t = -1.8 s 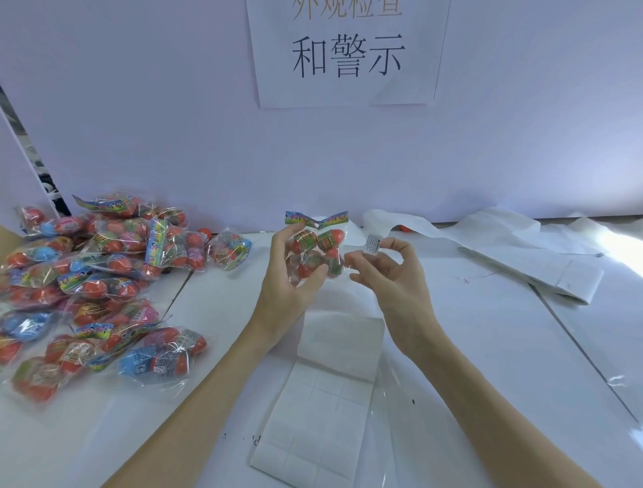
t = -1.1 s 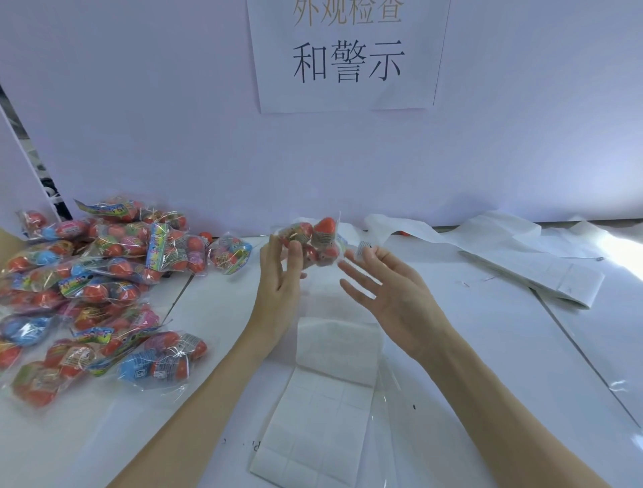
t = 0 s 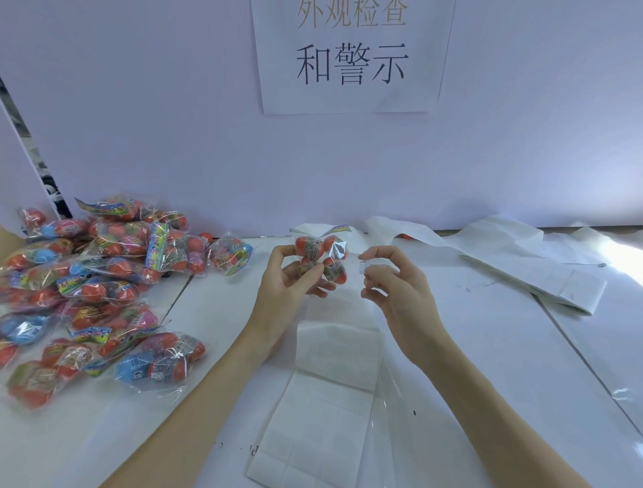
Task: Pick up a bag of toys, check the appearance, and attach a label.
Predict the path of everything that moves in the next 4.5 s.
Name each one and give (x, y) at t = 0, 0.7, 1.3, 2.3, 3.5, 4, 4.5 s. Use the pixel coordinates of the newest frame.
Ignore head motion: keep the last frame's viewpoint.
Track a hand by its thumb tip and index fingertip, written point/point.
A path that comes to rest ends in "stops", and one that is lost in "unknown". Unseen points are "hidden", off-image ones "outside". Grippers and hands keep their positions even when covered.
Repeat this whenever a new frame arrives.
clear bag of red toy eggs with green wrappers: (323, 258) (325, 259) (328, 264) (335, 268) hidden hidden hidden
clear bag of red and blue toy eggs: (230, 255) (230, 255) (230, 255) (230, 255) (230, 255) (256, 247) (319, 232)
small white warning sticker: (365, 268) (340, 269) (344, 275) (342, 277) hidden hidden hidden
left hand: (320, 264)/(310, 253) (320, 257)/(318, 250) (335, 271)/(317, 254) (341, 274)/(330, 258) (269, 264)/(266, 266) (273, 267)/(264, 248) (312, 244)/(292, 227)
right hand: (367, 275)/(361, 263) (351, 269)/(354, 252) (374, 261)/(373, 257) (348, 278)/(345, 279) unknown

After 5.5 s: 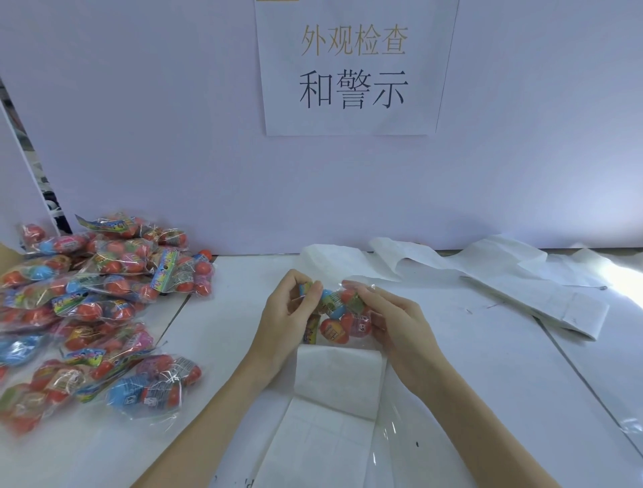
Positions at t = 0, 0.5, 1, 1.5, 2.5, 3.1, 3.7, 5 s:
clear bag of red and blue toy eggs: (337, 316) (335, 312) (353, 303) (343, 319) (346, 309) (347, 311) (340, 310) (323, 297)
left hand: (318, 281)/(314, 297) (316, 279)/(312, 292) (309, 278)/(312, 290) (320, 288)/(316, 299) (319, 285)/(325, 291) (314, 285)/(313, 302) (320, 285)/(324, 299) (316, 275)/(318, 277)
right hand: (359, 288)/(343, 284) (363, 285)/(342, 286) (352, 284)/(349, 282) (363, 280)/(336, 295) (348, 287)/(338, 301) (365, 280)/(338, 289) (353, 283)/(346, 309) (338, 307)/(333, 313)

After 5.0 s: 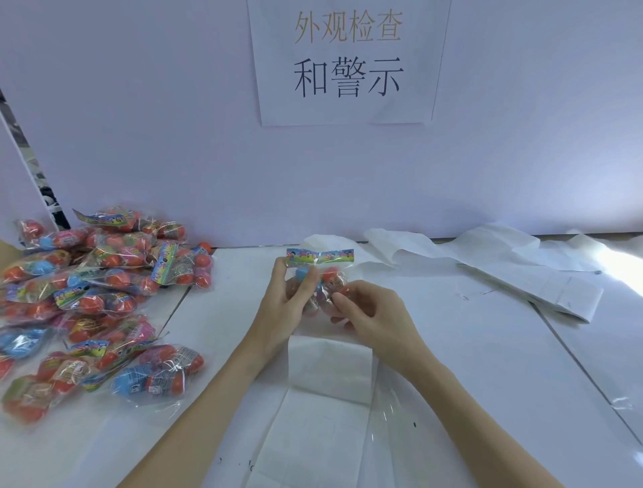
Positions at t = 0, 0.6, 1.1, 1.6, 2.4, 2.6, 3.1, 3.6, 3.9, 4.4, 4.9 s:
clear bag of red and blue toy eggs: (321, 285) (322, 289) (327, 300) (320, 291) (313, 299) (315, 306) (327, 275) (320, 274) (321, 277) (295, 268) (316, 270)
long white label backing strip: (328, 398) (328, 398) (328, 398) (328, 398) (328, 398) (328, 398) (328, 398) (328, 398) (328, 398) (328, 398) (332, 370)
left hand: (314, 264)/(316, 266) (308, 270)/(314, 275) (306, 264)/(308, 271) (290, 259)/(292, 269) (307, 267)/(308, 272) (314, 265)/(318, 267) (315, 267)/(311, 258) (315, 268)/(317, 256) (312, 263)/(317, 254) (285, 263)/(297, 260) (340, 296)/(337, 289)
right hand: (336, 295)/(332, 302) (346, 287)/(338, 285) (357, 275)/(337, 290) (329, 303)/(325, 297) (343, 288)/(336, 281) (334, 297)/(330, 292) (342, 286)/(349, 275) (359, 291)/(330, 281) (354, 287)/(351, 265) (329, 338)/(330, 306) (363, 277)/(367, 309)

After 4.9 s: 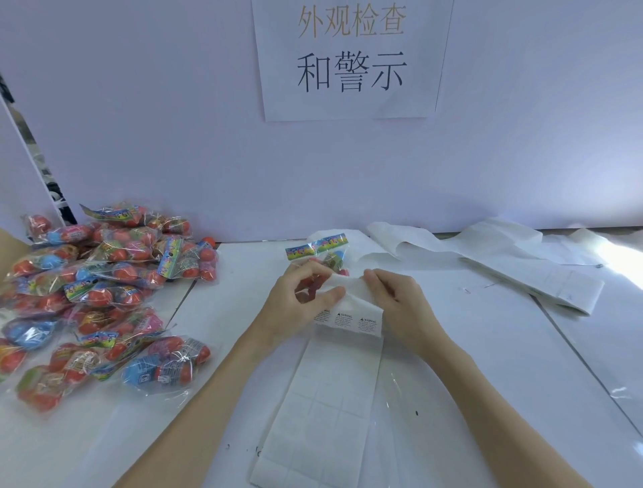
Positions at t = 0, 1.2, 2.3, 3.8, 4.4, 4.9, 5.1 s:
long white label backing strip: (336, 360) (326, 354) (323, 359) (323, 365) stops
left hand: (343, 289)/(340, 282) (322, 266)/(329, 275) (327, 280)/(330, 285) (327, 281)/(330, 254) (330, 279)/(331, 253) (339, 285)/(333, 252) (336, 277)/(333, 245)
right hand: (366, 271)/(370, 301) (345, 287)/(344, 284) (340, 292)/(340, 276) (350, 283)/(353, 267) (341, 279)/(344, 288) (338, 283)/(342, 291) (343, 282)/(346, 292)

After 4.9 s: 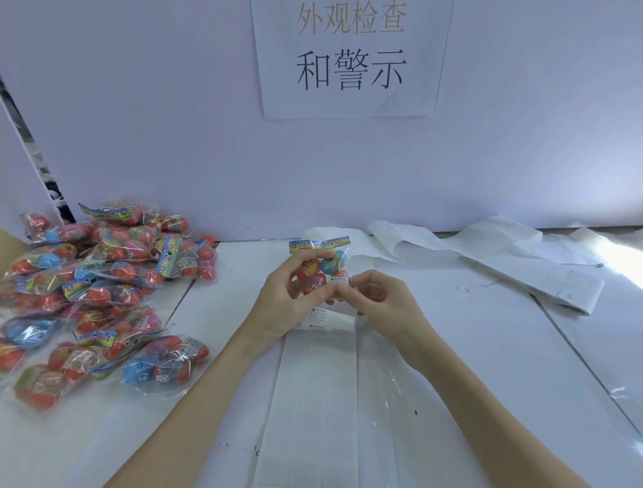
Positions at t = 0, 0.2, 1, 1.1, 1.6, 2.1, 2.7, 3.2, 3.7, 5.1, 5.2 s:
clear bag of red and pink toy eggs: (186, 259) (186, 259) (185, 256) (195, 258) (316, 247) (345, 281) (349, 283) (350, 285) (350, 286) (335, 268) (337, 268)
left hand: (338, 284)/(333, 251) (335, 276)/(332, 244) (229, 278)/(219, 260) (227, 278)/(221, 265) (316, 263)/(298, 225) (321, 270)/(330, 275) (319, 278)/(333, 271) (315, 266)/(322, 264) (314, 268)/(316, 275) (299, 260)/(300, 263) (300, 258)/(294, 258)
right hand: (337, 282)/(341, 290) (342, 281)/(345, 291) (387, 264)/(385, 234) (384, 264)/(382, 236) (381, 252)/(368, 233) (356, 267)/(352, 259) (369, 259)/(360, 250) (344, 274)/(343, 267) (366, 258)/(345, 258) (344, 272)/(346, 268) (346, 269)/(352, 265)

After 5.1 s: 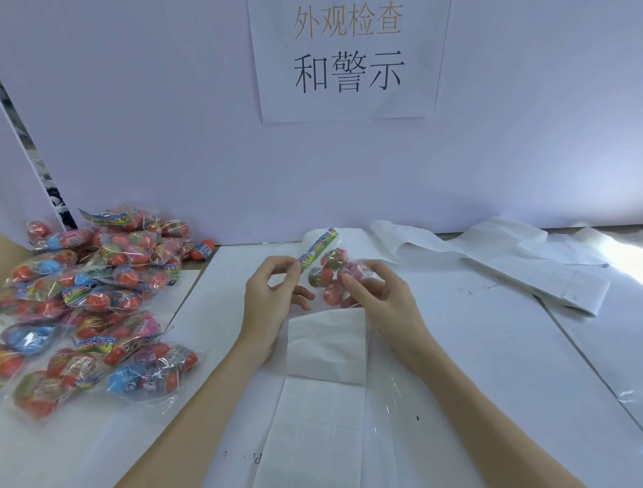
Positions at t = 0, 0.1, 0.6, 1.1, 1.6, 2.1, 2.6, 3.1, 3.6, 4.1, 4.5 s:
clear bag of red and pink toy eggs: (334, 272) (336, 271) (331, 282) (330, 285) (337, 289) (350, 285) (346, 285) (334, 288) (325, 269) (340, 280) (326, 269)
left hand: (299, 264)/(299, 267) (300, 262)/(293, 262) (310, 268)/(313, 261) (317, 271)/(317, 278) (317, 274)/(307, 291) (316, 269)/(324, 267) (311, 268)/(317, 270) (310, 267)/(319, 273) (293, 260)/(303, 265) (322, 273)/(327, 275) (307, 263)/(313, 265)
right hand: (344, 275)/(345, 271) (345, 272)/(351, 268) (362, 293)/(357, 285) (354, 273)/(355, 270) (365, 265)/(351, 267) (349, 268)/(343, 270) (371, 253)/(343, 251) (349, 269)/(335, 275) (354, 264)/(336, 272) (361, 257)/(338, 275) (345, 271)/(335, 267)

